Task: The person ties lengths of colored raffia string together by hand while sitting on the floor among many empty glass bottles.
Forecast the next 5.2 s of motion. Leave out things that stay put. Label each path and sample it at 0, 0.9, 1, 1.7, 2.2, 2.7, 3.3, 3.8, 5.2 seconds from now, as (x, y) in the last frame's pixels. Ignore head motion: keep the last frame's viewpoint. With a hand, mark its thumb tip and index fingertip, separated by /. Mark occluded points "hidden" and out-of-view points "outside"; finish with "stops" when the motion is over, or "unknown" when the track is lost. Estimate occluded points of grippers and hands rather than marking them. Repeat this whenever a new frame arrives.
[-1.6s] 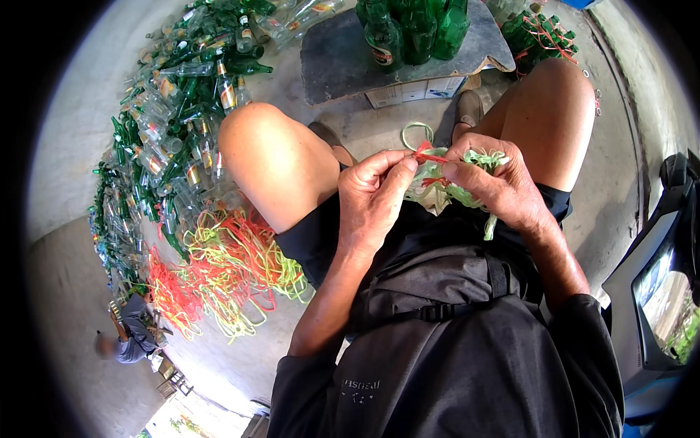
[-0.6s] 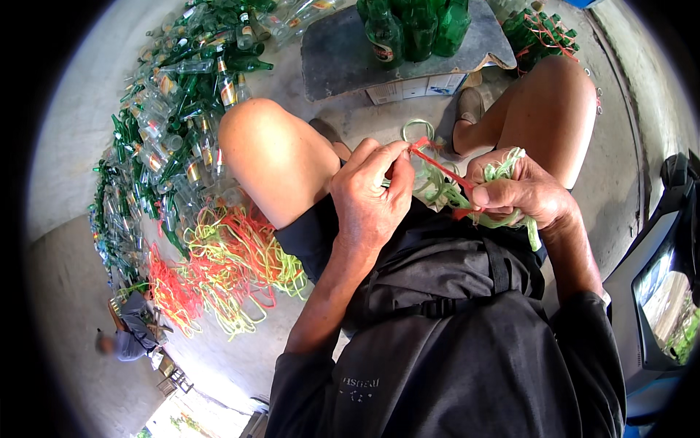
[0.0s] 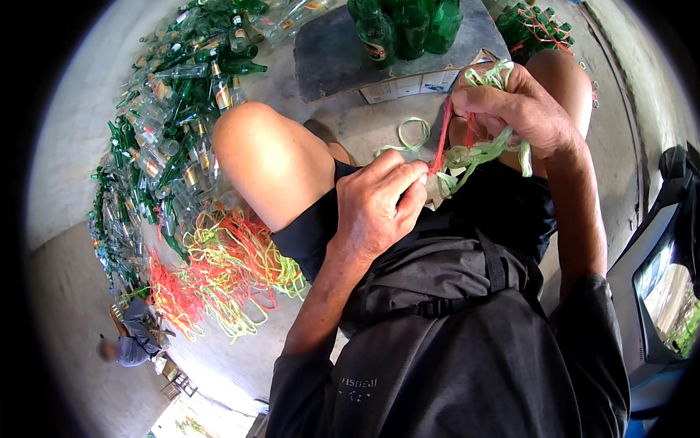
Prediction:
bunch of red and light green raffia string: (452, 157) (434, 155) (434, 158) (439, 150) (428, 154) (439, 158) (436, 157) (437, 148) (440, 148)
left hand: (415, 176)/(419, 170) (406, 172)/(415, 159) (408, 171)/(419, 160) (410, 161)/(402, 151) (413, 152)/(425, 151) (408, 160)/(417, 169) (408, 157)/(414, 170) (420, 162)/(424, 155) (412, 158)/(416, 167)
right hand: (461, 96)/(478, 121) (458, 143)/(452, 131) (450, 163)/(442, 145) (446, 148)/(436, 147) (445, 142)/(439, 136) (454, 130)/(448, 124) (451, 144)/(454, 134) (449, 121)/(450, 115) (454, 137)/(457, 137)

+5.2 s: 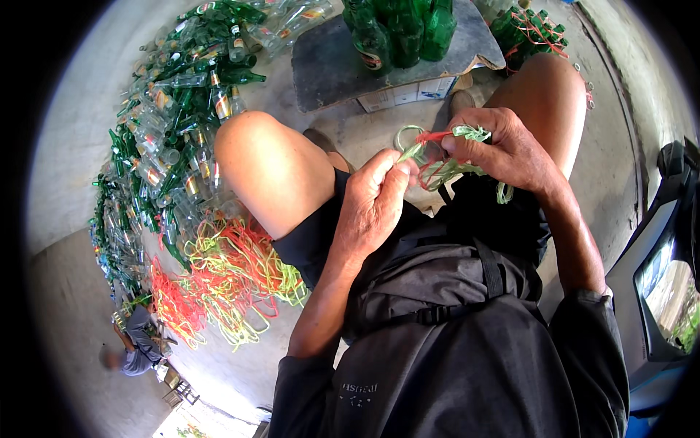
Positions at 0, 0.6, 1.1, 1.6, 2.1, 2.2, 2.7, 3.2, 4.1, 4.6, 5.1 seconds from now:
bunch of red and light green raffia string: (435, 155) (441, 157) (429, 164) (440, 164) (463, 149) (459, 147) (441, 152) (419, 141) (410, 116) (398, 138) (384, 108)
left hand: (408, 166)/(413, 175) (414, 165)/(417, 179) (398, 155)/(404, 152) (388, 153)/(393, 152) (322, 130)/(327, 123) (298, 128)/(302, 119) (209, 102)/(220, 103) (240, 96)/(254, 100) (331, 101)/(344, 91) (337, 108)/(350, 102) (344, 107)/(368, 106)
right hand: (449, 145)/(452, 145) (457, 144)/(456, 145) (457, 186)/(461, 191) (515, 132)/(500, 141) (656, 146)/(637, 140) (658, 156)/(642, 148) (643, 165)/(630, 162) (618, 157)/(626, 149) (466, 143)/(461, 155) (430, 132)/(417, 168) (401, 154)/(405, 148)

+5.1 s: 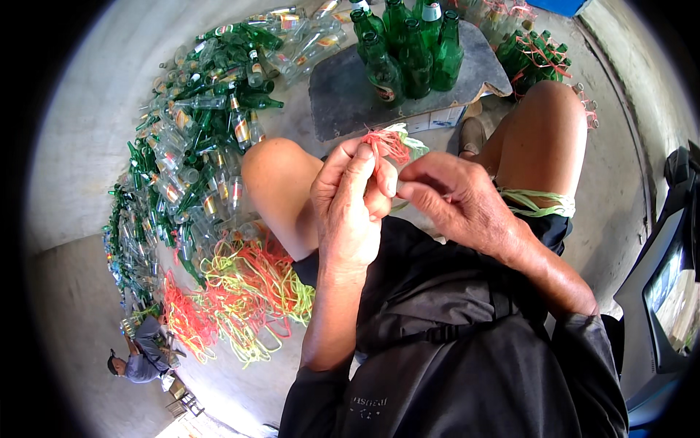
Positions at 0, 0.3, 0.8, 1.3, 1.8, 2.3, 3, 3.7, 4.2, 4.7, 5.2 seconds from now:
bunch of red and light green raffia string: (396, 148) (402, 156) (418, 187) (422, 193) (428, 195) (433, 194) (440, 200) (448, 181) (446, 177) (451, 181) (449, 187)
left hand: (360, 146)/(382, 145) (378, 154)/(398, 154) (379, 156)/(393, 158) (384, 157)/(395, 158) (393, 164)/(398, 163) (398, 170)/(402, 171) (414, 184)/(423, 186) (425, 172)/(430, 175) (437, 169)/(439, 167) (440, 173)/(443, 175) (439, 181)/(442, 184)
right hand: (412, 189)/(415, 182) (411, 171)/(417, 152) (437, 165)/(432, 170) (448, 157)/(443, 168) (449, 149)/(451, 154) (462, 123)/(467, 120) (406, 103)/(420, 97) (461, 116)/(458, 106) (456, 163)/(452, 155) (463, 167)/(456, 161) (465, 177)/(460, 169)

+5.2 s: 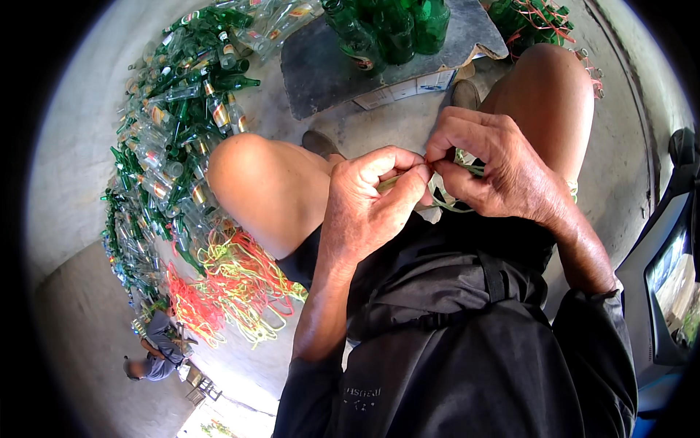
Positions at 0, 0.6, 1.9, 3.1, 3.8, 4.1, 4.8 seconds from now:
left hand: (423, 170)/(427, 173) (425, 168)/(430, 170) (414, 167)/(417, 164) (422, 176)/(423, 167) (416, 174)/(419, 168) (414, 177)/(417, 172) (414, 169)/(414, 164)
right hand: (454, 165)/(447, 156) (453, 165)/(450, 160) (455, 171)/(454, 168) (448, 172)/(449, 172) (445, 175)/(447, 170) (444, 179)/(444, 174) (433, 188)/(437, 182)

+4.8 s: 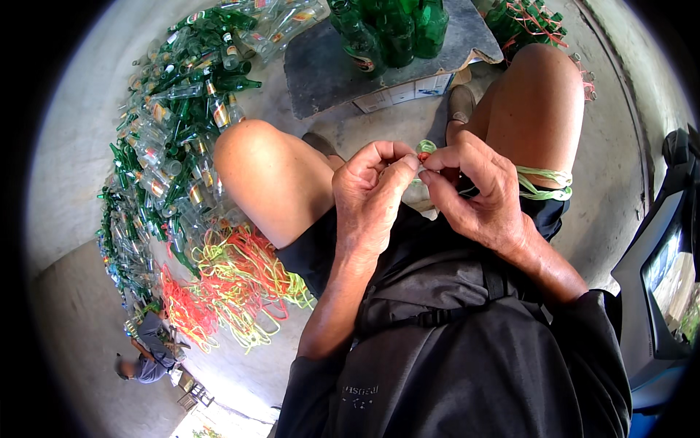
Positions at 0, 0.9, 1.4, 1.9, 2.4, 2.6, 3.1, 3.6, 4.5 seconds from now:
left hand: (414, 157)/(414, 153) (420, 165)/(420, 162) (415, 162)/(413, 159) (422, 165)/(422, 158) (424, 166)/(423, 159) (410, 160)/(410, 156) (415, 165)/(416, 159) (417, 168)/(420, 166) (378, 150)/(388, 151)
right hand: (432, 175)/(437, 167) (444, 167)/(440, 163) (449, 152)/(446, 152) (442, 166)/(443, 161) (446, 167)/(445, 163) (455, 158)/(454, 158) (435, 164)/(438, 164) (440, 168)/(439, 161) (432, 168)/(421, 156)

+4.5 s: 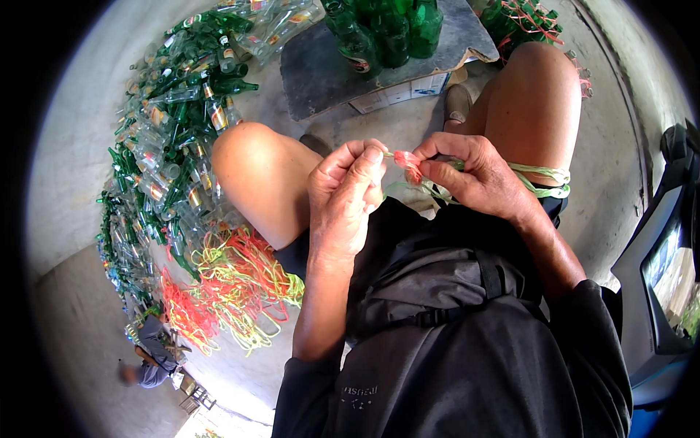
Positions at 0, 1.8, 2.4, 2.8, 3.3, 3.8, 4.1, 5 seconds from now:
bunch of red and light green raffia string: (413, 169) (457, 159) (439, 167) (430, 156) (431, 158) (437, 151) (440, 149) (428, 162)
left hand: (375, 150)/(385, 151) (378, 148)/(382, 145) (389, 149)/(395, 146) (378, 136)/(391, 139) (363, 135)/(372, 136) (354, 135)/(361, 136) (347, 135)/(355, 137) (305, 128)/(318, 126)
right hand: (428, 168)/(417, 156) (581, 51)/(549, 29) (504, 94)/(497, 67) (429, 187)/(431, 147) (459, 180)/(451, 172) (490, 146)/(477, 144) (496, 150)/(486, 137) (488, 160)/(475, 157)

